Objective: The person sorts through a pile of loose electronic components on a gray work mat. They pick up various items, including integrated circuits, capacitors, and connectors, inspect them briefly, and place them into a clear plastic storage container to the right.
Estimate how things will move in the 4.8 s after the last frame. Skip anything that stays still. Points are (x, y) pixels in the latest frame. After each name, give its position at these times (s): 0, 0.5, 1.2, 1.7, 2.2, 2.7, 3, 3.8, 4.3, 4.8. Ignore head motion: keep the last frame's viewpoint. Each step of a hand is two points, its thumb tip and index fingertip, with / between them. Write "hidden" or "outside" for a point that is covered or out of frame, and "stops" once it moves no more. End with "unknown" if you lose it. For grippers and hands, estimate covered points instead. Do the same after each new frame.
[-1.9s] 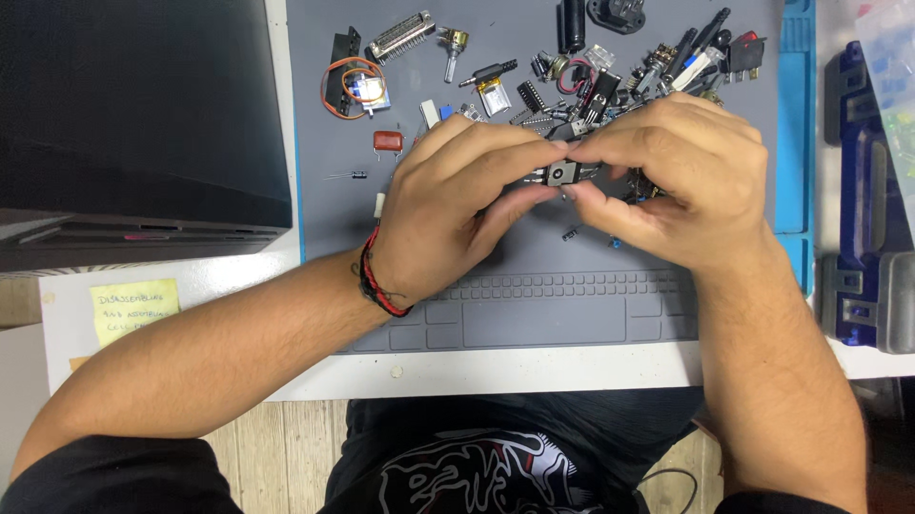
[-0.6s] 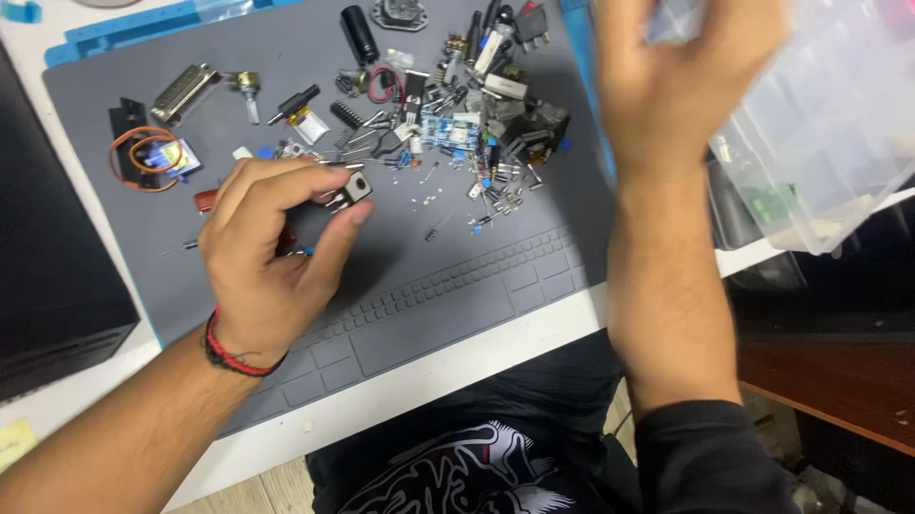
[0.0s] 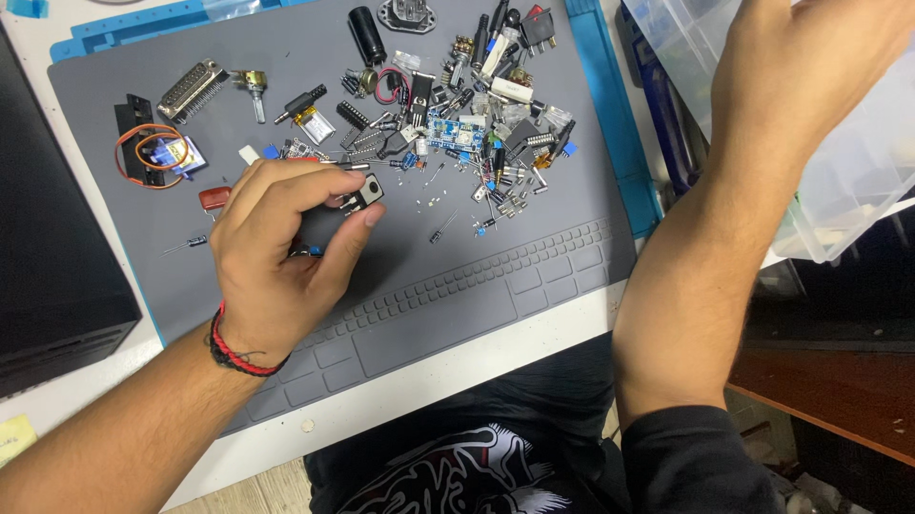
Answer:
black three-legged power transistor: (365, 193) (372, 192) (370, 187) (376, 185) (378, 188) (378, 197) stops
left hand: (374, 202)/(354, 184) (363, 191)/(351, 198) (355, 187)/(348, 197) (364, 193)/(349, 182) (378, 199)/(356, 199) (375, 211)/(354, 228) (367, 206)/(362, 214) (363, 204)/(353, 210) (356, 202)/(358, 206) (354, 205)/(358, 216)
right hand: outside (400, 189)/(405, 141) (379, 186)/(388, 169) (380, 194)/(402, 175) (377, 188)/(382, 171) (376, 193)/(388, 176) (377, 190)/(386, 173) (390, 180)/(395, 187) (398, 164)/(396, 179) (388, 191)/(392, 182)

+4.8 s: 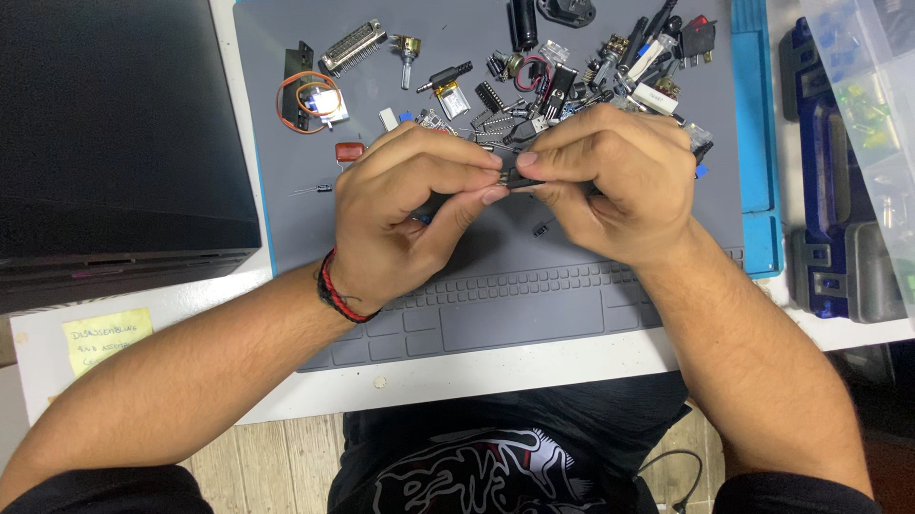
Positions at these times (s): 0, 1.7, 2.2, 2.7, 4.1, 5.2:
left hand: (492, 180)/(493, 191) (482, 168)/(480, 137) (492, 180)/(495, 152) (486, 204)/(487, 180) (387, 491)/(425, 348) (351, 159)/(373, 140)
right hand: (526, 172)/(529, 165) (771, 51)/(792, 32) unknown

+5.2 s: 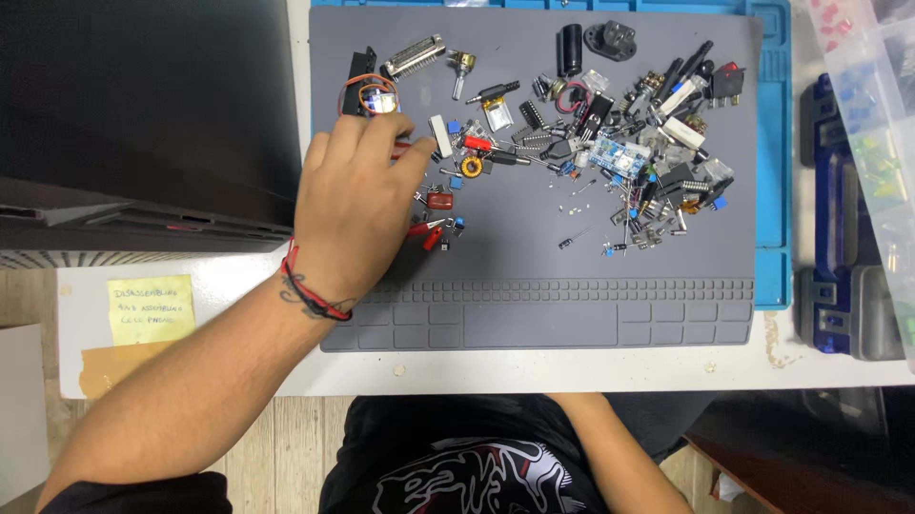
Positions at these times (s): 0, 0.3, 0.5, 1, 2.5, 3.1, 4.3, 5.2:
potentiometer with silver shaft: (463, 69) (463, 69) (463, 69) (463, 69) (463, 69) (463, 69) (522, 134) (521, 181)
left hand: (403, 161)/(426, 146) (424, 154)/(418, 157) (430, 156)/(411, 162) (452, 188)/(439, 188) (419, 162)/(436, 143) (395, 149)/(416, 102) (528, 141)/(508, 120) (519, 182)/(518, 170)
right hand: (524, 314)/(517, 302) (535, 304)/(544, 318) (541, 292)/(528, 291) (549, 392)/(550, 357) (558, 143)/(554, 134) (557, 145)/(550, 135) (552, 159)/(555, 125) (553, 174)/(551, 180)

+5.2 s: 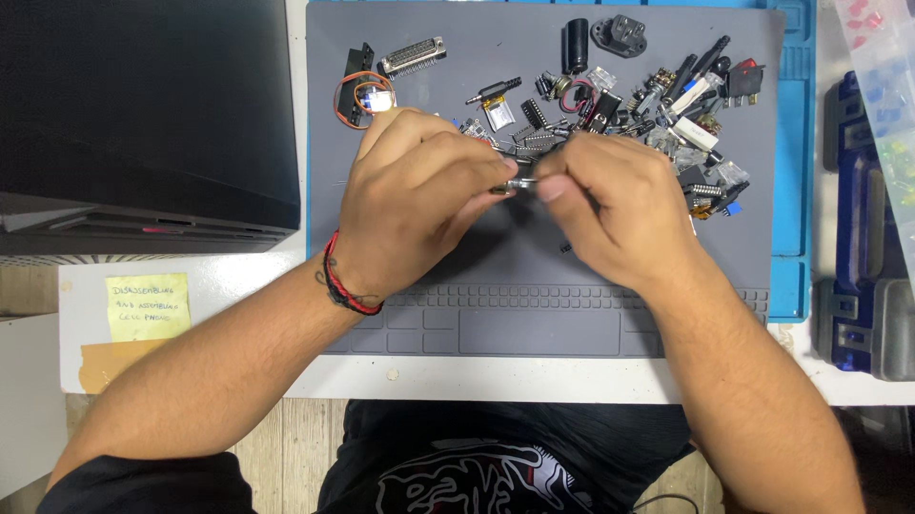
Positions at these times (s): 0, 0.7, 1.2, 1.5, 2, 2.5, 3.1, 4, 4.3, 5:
potentiometer with silver shaft: (512, 186) (511, 180) (513, 180) (516, 187) (520, 208) (462, 152) (457, 155) hidden hidden (469, 190)
dual-gang potentiometer with silver shaft: (661, 80) (661, 80) (661, 80) (661, 80) (661, 80) (661, 80) (656, 84) (518, 189) (512, 179) (511, 182)
left hand: (508, 187)/(507, 174) (518, 192)/(501, 167) (520, 196)/(505, 169) (520, 199)/(514, 176) (521, 209)/(521, 193) (480, 155)/(484, 141) (477, 155)/(475, 153) (515, 194)/(513, 170) (503, 180)/(500, 166) (507, 187)/(503, 165)
right hand: (545, 178)/(545, 184) (538, 174)/(541, 169) (535, 179)/(538, 164) (538, 181)/(540, 177) (545, 189)/(554, 228) (841, 113)/(756, 102) (651, 93)/(662, 61) (522, 204)/(548, 166) (547, 177)/(536, 193) (541, 178)/(531, 186)

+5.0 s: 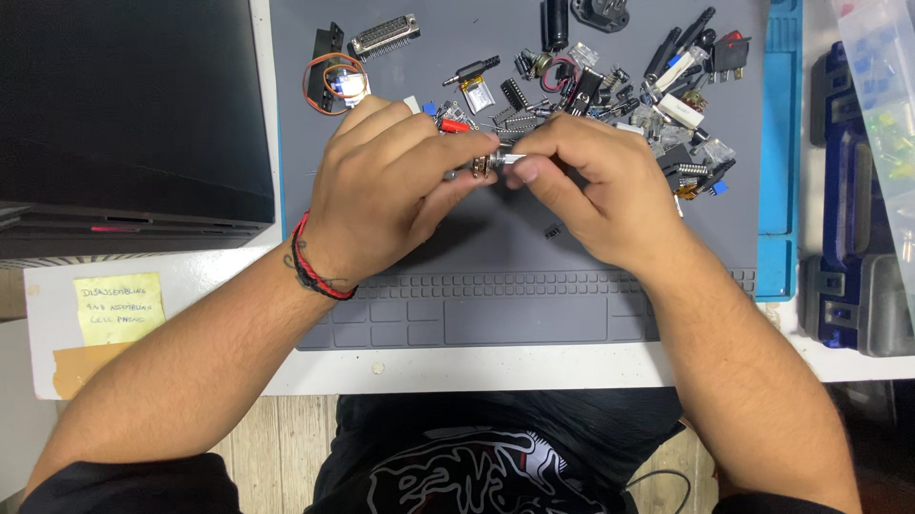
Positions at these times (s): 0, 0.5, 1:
potentiometer with silver shaft: (449, 174) (427, 174) hidden
dual-gang potentiometer with silver shaft: (492, 164) (487, 159) (501, 183)
left hand: (488, 170)/(483, 147) (496, 181)/(485, 146) (493, 184)/(499, 163)
right hand: (523, 160)/(514, 168) (516, 155)/(524, 153) (514, 178)/(515, 165)

